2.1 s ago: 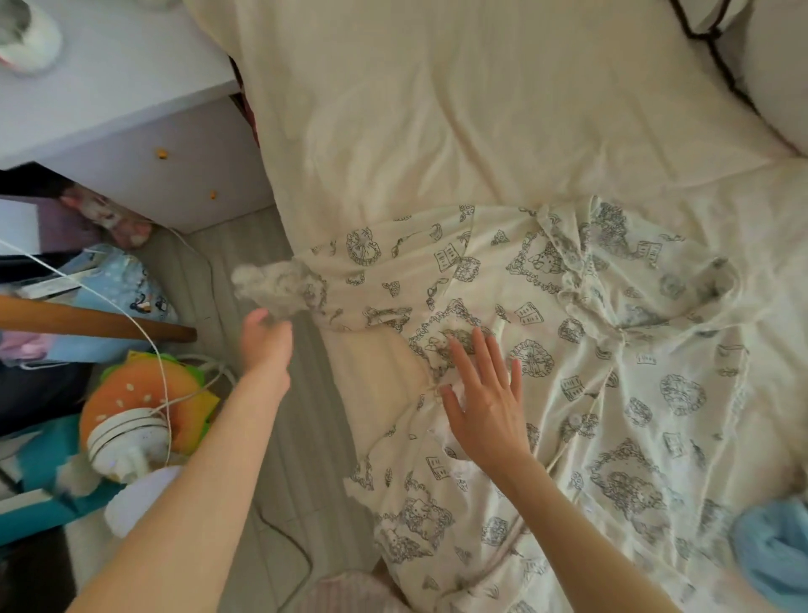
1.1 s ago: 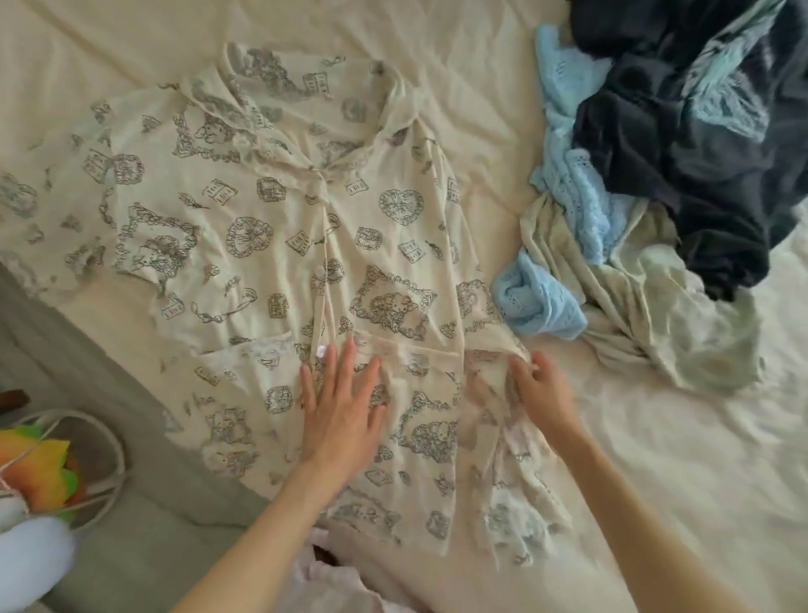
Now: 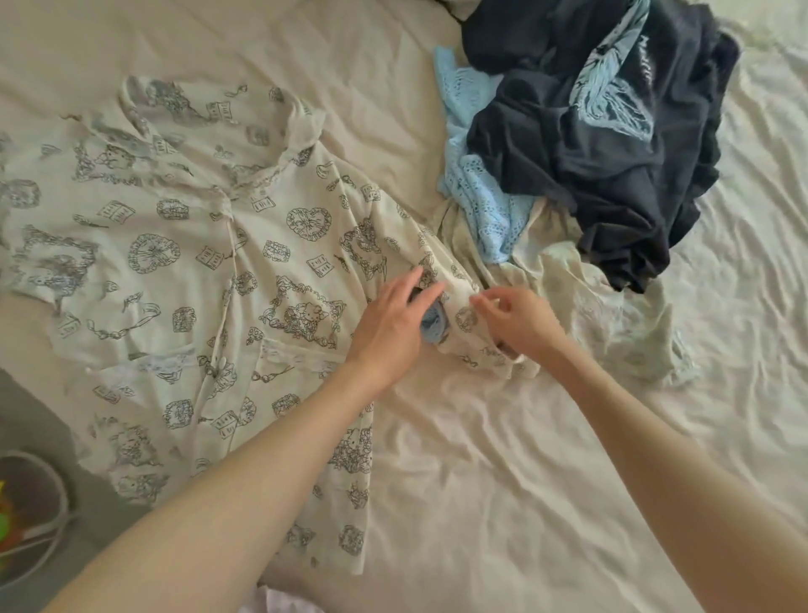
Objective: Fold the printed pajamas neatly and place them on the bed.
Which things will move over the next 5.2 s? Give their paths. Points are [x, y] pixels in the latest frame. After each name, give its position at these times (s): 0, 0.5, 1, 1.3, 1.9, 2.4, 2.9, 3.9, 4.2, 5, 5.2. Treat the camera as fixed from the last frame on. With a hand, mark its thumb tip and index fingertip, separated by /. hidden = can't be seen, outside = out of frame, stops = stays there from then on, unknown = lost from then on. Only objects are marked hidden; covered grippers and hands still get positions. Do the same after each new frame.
cream printed pajama shirt: [227, 316] [236, 309] [236, 298] [234, 289] [229, 306] [228, 316] [229, 325] [230, 322] [242, 321] [220, 334] [220, 339]
left hand: [408, 316]/[437, 268] [396, 293]/[398, 285] [399, 285]/[409, 256] [431, 272]/[452, 247] [328, 397]/[340, 353] [189, 468]/[173, 446] [190, 460]/[194, 465] [102, 503]/[109, 488] [122, 448]/[113, 446] [10, 492]/[1, 480] outside
right hand: [470, 296]/[474, 299] [492, 220]/[478, 242] [487, 161]/[483, 163] [520, 155]/[504, 158] [437, 345]/[437, 321] [340, 500]/[344, 524] [374, 521]/[366, 537] [343, 552]/[334, 565] [351, 529]/[344, 532] [364, 543]/[362, 525] [338, 542]/[337, 551]

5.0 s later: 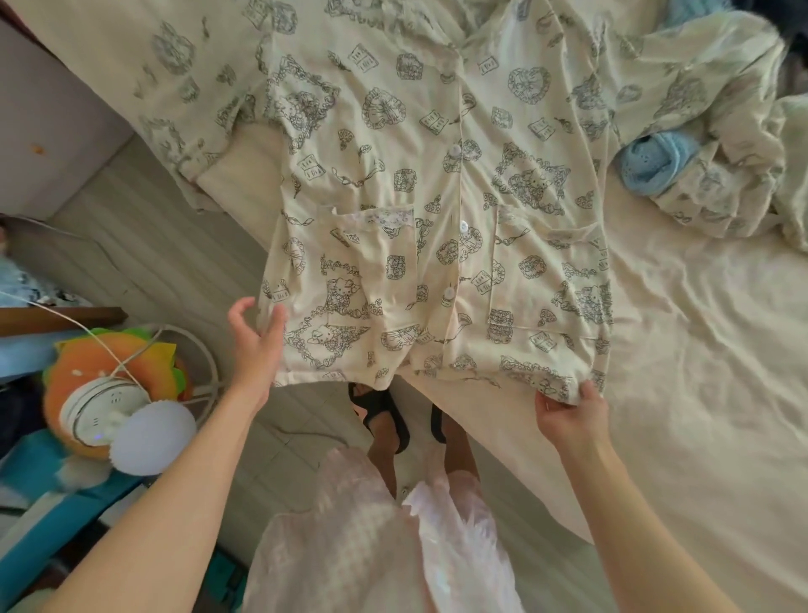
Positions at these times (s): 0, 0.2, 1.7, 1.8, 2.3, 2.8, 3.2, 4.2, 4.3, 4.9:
cream printed pajama shirt: [448, 177] [451, 181] [437, 183] [441, 185] [440, 184] [440, 189] [444, 192] [413, 180] [410, 179] [465, 157]
left hand: [283, 304]/[262, 299] [277, 319]/[268, 315] [217, 328]/[222, 329] [236, 332]/[233, 330] [303, 372]/[302, 357] [457, 353]/[454, 360] [434, 380]/[435, 385] [556, 304]/[558, 268] [552, 300]/[553, 268] [595, 177]/[607, 178]
right hand: [579, 373]/[568, 363] [560, 368]/[537, 387] [431, 336]/[433, 353] [430, 335]/[432, 352] [475, 379]/[470, 387] [525, 372]/[521, 376] [576, 385]/[573, 387] [750, 202]/[756, 220] [743, 199]/[743, 215] [648, 241]/[633, 246]

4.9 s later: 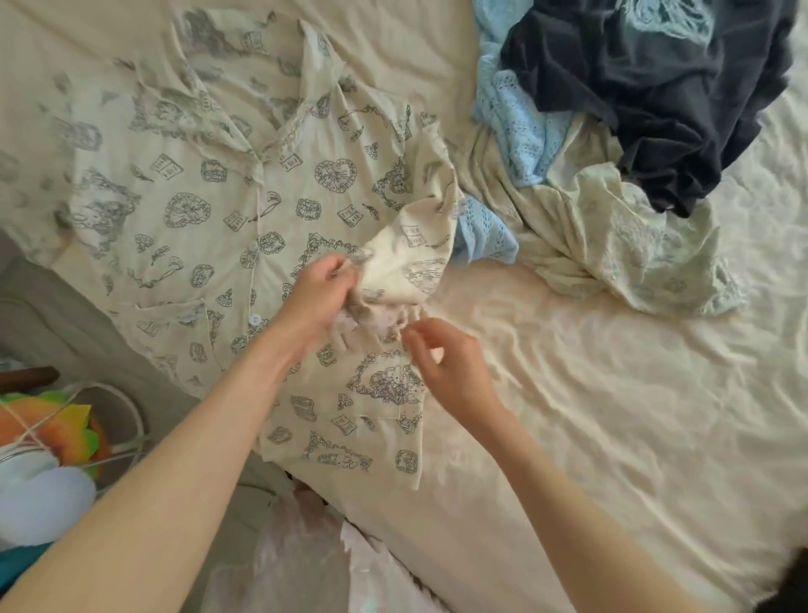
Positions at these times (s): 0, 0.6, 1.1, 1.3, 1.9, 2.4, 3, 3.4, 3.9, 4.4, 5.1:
cream printed pajama shirt: [263, 246] [266, 253] [273, 246] [277, 254] [256, 220] [261, 242] [209, 254] [218, 250] [199, 246] [207, 240] [193, 225]
left hand: [359, 270]/[370, 269] [260, 228]/[263, 216] [395, 117]/[381, 127] [386, 101]/[391, 102] [312, 248]/[288, 222] [134, 232]/[132, 222] [87, 275]/[165, 294] [132, 321]/[145, 322] [85, 316]/[88, 314] [72, 319]/[82, 314] outside
right hand: [409, 330]/[403, 333] [392, 232]/[385, 249] [403, 229]/[398, 224] [414, 240]/[411, 229] [356, 254]/[353, 257] [306, 300]/[295, 292] [148, 353]/[132, 344] [224, 324]/[236, 325] [241, 279]/[239, 283] [155, 285]/[176, 248] [163, 282]/[172, 235]

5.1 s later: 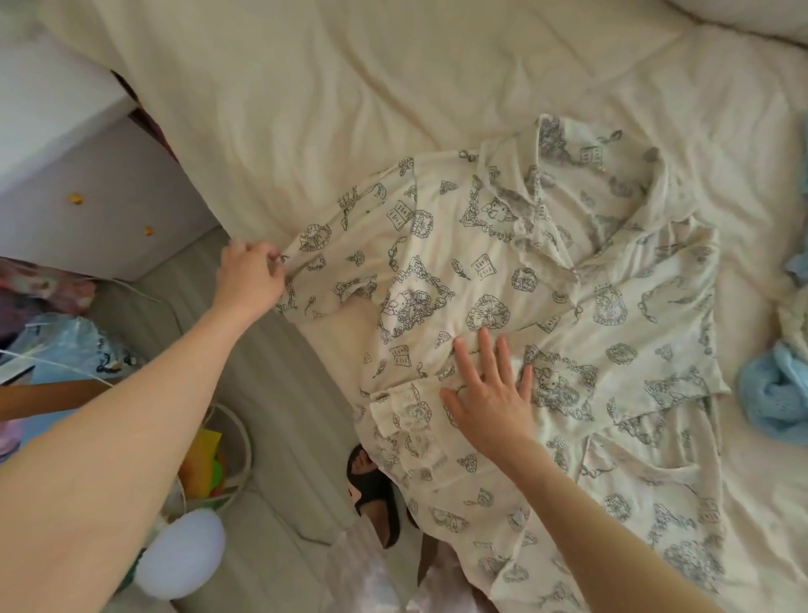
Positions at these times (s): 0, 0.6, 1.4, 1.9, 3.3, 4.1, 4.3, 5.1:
cream printed pajama shirt: [543, 354] [568, 401] [617, 427] [586, 400] [568, 382] [528, 350] [539, 354] [543, 364]
left hand: [276, 258]/[271, 254] [577, 372]/[584, 324] [536, 484]/[522, 481] [596, 528]/[613, 523] [454, 363]/[456, 351] [374, 292]/[377, 304] [398, 326]/[396, 329] [536, 419]/[541, 422]
right hand: [442, 382]/[459, 332] [608, 460]/[602, 436] [632, 516]/[599, 512] [694, 536]/[684, 543] [549, 267]/[551, 253] [444, 145]/[437, 137] [477, 191]/[470, 168] [670, 443]/[691, 466]

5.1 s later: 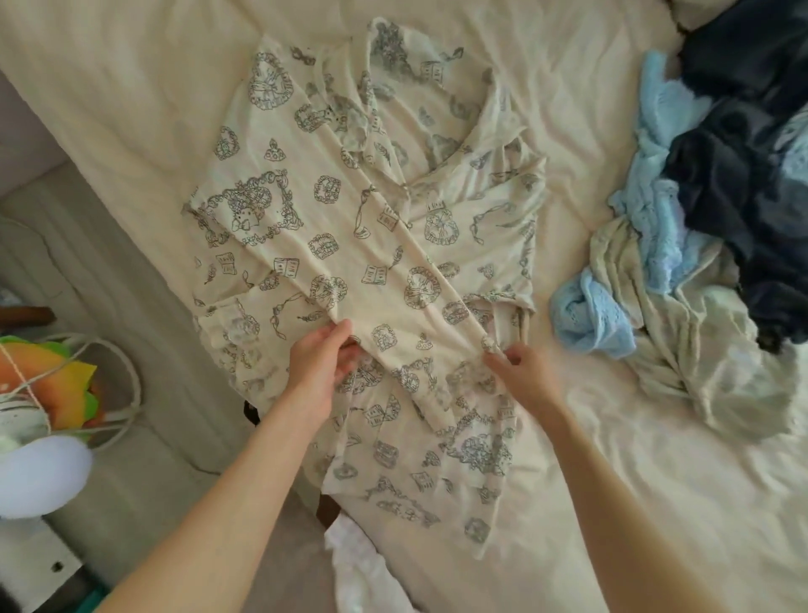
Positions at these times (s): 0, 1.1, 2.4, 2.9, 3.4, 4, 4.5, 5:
cream printed pajama shirt: [372, 278] [375, 281] [355, 336] [342, 361] [341, 396] [385, 210] [390, 168] [391, 183]
left hand: [351, 324]/[357, 328] [214, 359]/[219, 346] [170, 482]/[184, 465] [93, 514]/[90, 484] [52, 494]/[81, 461] [170, 4]/[200, 10] [310, 139]/[325, 122] [390, 74]/[389, 61]
right hand: [483, 353]/[496, 371] [435, 456]/[454, 430] [462, 519]/[455, 524] [481, 573]/[487, 556] [535, 571]/[530, 558] [653, 171]/[635, 163] [470, 185]/[480, 170] [485, 106]/[493, 99]

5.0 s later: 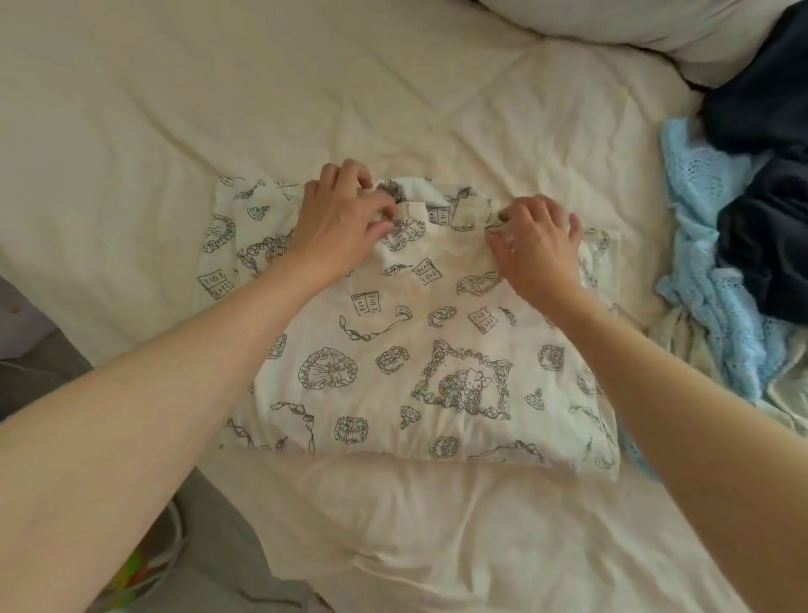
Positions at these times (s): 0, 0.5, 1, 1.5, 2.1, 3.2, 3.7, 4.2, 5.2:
cream printed pajama shirt: [410, 329] [406, 320] [408, 318] [406, 323] [404, 318] [540, 343] [526, 334] [517, 496] [487, 402]
left hand: [390, 221]/[387, 205] [369, 179]/[344, 161] [195, 392]/[187, 399] [154, 395]/[168, 400] [222, 411]/[234, 418] [424, 466]/[468, 426] [427, 446]/[464, 414] outside/[464, 597] [478, 408]/[485, 364]
right hand: [498, 228]/[503, 213] [510, 197]/[520, 179] [518, 431]/[510, 437] [615, 445]/[614, 436] [420, 445]/[428, 400] [631, 422]/[639, 423] [592, 431]/[595, 433] outside [506, 408]/[513, 367]

